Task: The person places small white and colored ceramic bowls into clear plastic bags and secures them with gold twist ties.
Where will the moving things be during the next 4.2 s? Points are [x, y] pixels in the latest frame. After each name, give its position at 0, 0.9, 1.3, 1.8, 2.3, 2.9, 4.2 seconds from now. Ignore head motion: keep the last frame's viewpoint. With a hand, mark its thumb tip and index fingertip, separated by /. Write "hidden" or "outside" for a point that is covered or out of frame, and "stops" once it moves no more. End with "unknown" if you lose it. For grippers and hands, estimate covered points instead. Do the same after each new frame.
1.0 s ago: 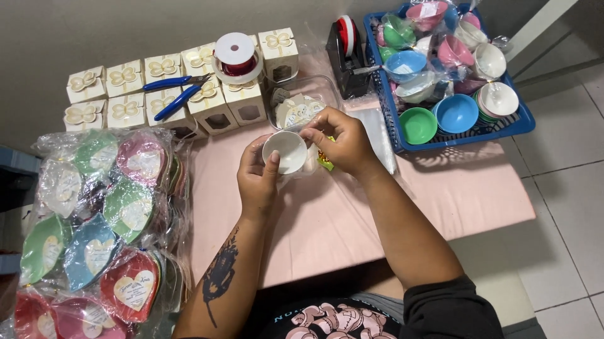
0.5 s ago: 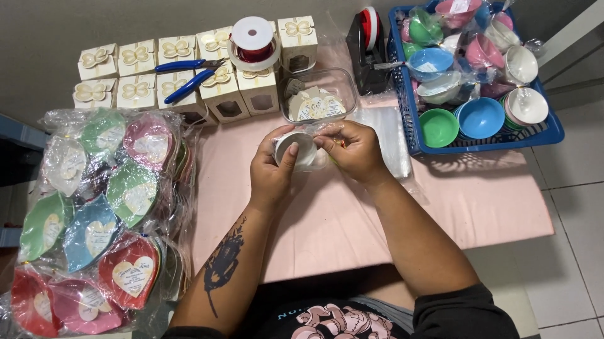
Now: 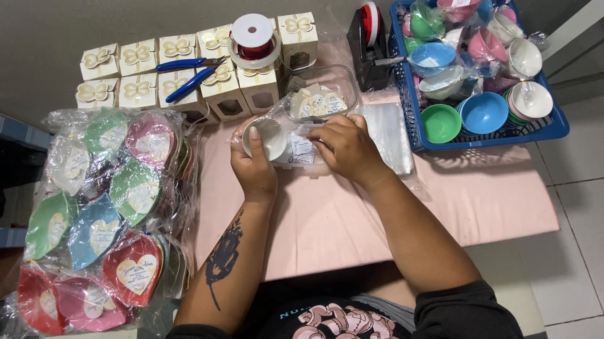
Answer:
small white ceramic bowl: [265, 139] [275, 146] [267, 139] [270, 142] [282, 147] [287, 148] [293, 142]
clear plastic bag: [279, 132] [291, 127] [286, 126] [291, 119] [302, 137] [305, 146] [302, 144]
small white paper label: hidden hidden [304, 150] [332, 109] [321, 130] [311, 138] [296, 146]
left hand: [252, 133]/[254, 122] [263, 137]/[266, 126] [256, 135]/[259, 125] [256, 135]/[260, 124] [271, 137]/[278, 128] [282, 139]/[288, 131] [269, 135]/[270, 121]
right hand: [318, 142]/[311, 137] [317, 155]/[315, 145] [316, 149]/[317, 146] [338, 109]/[330, 101] [333, 123]/[329, 111] [322, 137]/[325, 116] [322, 130]/[323, 111]

